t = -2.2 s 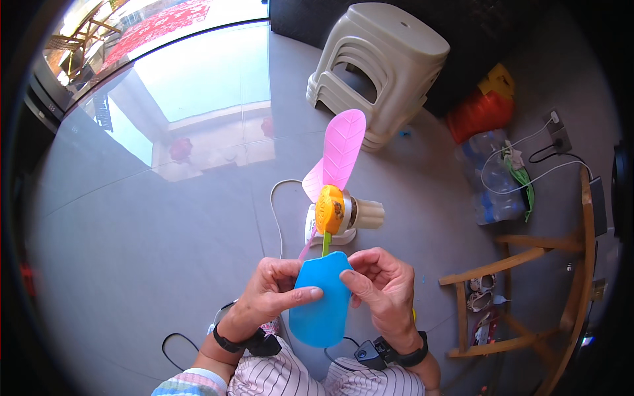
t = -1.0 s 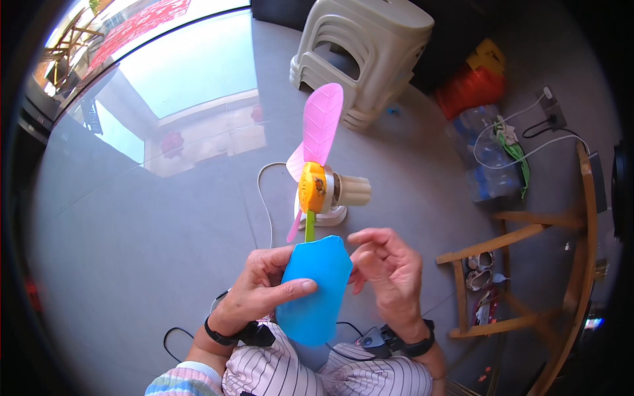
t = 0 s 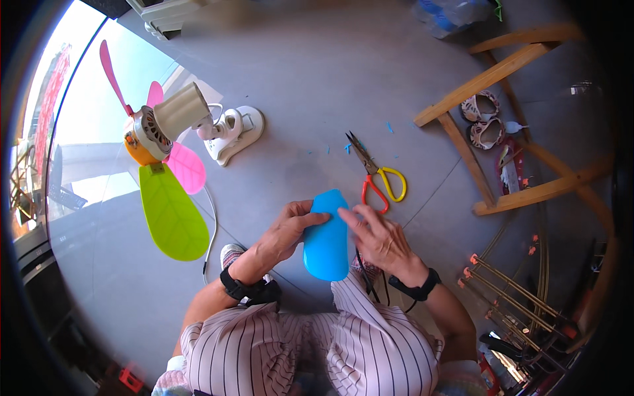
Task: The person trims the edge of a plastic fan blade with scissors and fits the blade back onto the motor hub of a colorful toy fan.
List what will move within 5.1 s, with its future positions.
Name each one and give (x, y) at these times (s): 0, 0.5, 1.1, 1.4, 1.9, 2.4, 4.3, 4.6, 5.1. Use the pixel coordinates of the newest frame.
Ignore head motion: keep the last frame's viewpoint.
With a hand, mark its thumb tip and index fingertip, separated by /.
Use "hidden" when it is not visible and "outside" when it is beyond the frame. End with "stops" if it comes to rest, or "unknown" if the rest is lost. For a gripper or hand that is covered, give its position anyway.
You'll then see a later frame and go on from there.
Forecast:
blue plastic fan blade: (326, 236) (315, 224) (312, 217) (314, 224) (309, 227) (306, 230) (140, 93) (130, 117) (121, 98)
scissors with red and yellow handles: (373, 172) (371, 174) (369, 216) (362, 215) (358, 219) (354, 221) (302, 191) stops
left hand: (326, 216)/(333, 214) (317, 207)/(324, 203) (321, 201)/(324, 198) (324, 208)/(331, 205) (321, 210)/(327, 208) (317, 216)/(325, 212) (149, 161)/(139, 118) (147, 156)/(143, 107) (149, 149)/(148, 107)
right hand: (357, 233)/(346, 209) (377, 194)/(385, 177) (369, 239)/(374, 228) (354, 238)/(367, 227) (354, 231)/(371, 234) (346, 231)/(363, 233) (134, 110)/(148, 98) (125, 137)/(139, 124) (119, 125)/(134, 113)

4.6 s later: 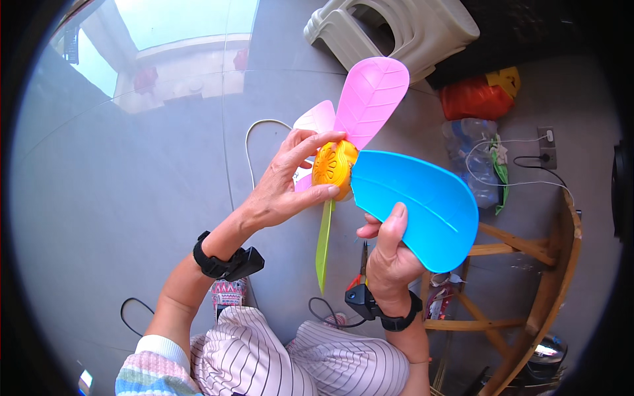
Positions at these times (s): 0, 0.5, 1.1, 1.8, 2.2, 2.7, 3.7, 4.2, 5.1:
blue plastic fan blade: (416, 206) (423, 189) (425, 154) (426, 179) (425, 184) (424, 187) (412, 188) (413, 195) (431, 194)
left hand: (339, 196)/(341, 140) (344, 192)/(339, 141) (346, 186)/(339, 141) (336, 180)/(329, 131) (339, 185)/(337, 136) (341, 186)/(341, 138) (328, 187)/(329, 138) stops
right hand: (395, 204)/(391, 195) (396, 190)/(392, 183) (399, 163)/(384, 175) (396, 176)/(387, 178) (415, 184)/(408, 183) (400, 186)/(388, 186) (391, 187)/(377, 187) (389, 191)/(374, 190) (402, 189)/(388, 195)

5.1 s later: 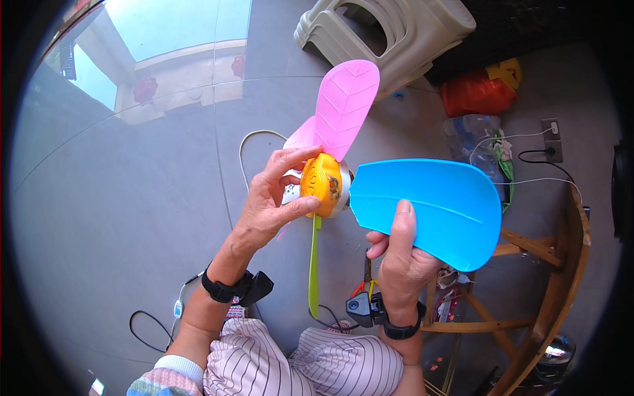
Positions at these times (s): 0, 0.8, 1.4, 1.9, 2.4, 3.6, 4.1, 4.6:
blue plastic fan blade: (428, 208) (416, 218) (403, 216) (401, 217) (411, 212) (386, 305) (400, 251) (387, 252)
left hand: (323, 206)/(321, 153) (321, 206)/(318, 153) (319, 203)/(316, 152) (320, 203)/(317, 152) (323, 202)/(321, 151) (253, 289)/(249, 286) (250, 292)/(247, 286) (291, 297)/(292, 288)
right hand: (396, 204)/(382, 209) (382, 216)/(375, 200) (366, 208)/(357, 203) (368, 210)/(360, 202) (376, 208)/(369, 201) (391, 308)/(392, 306) (402, 265)/(406, 258) (387, 267)/(393, 258)

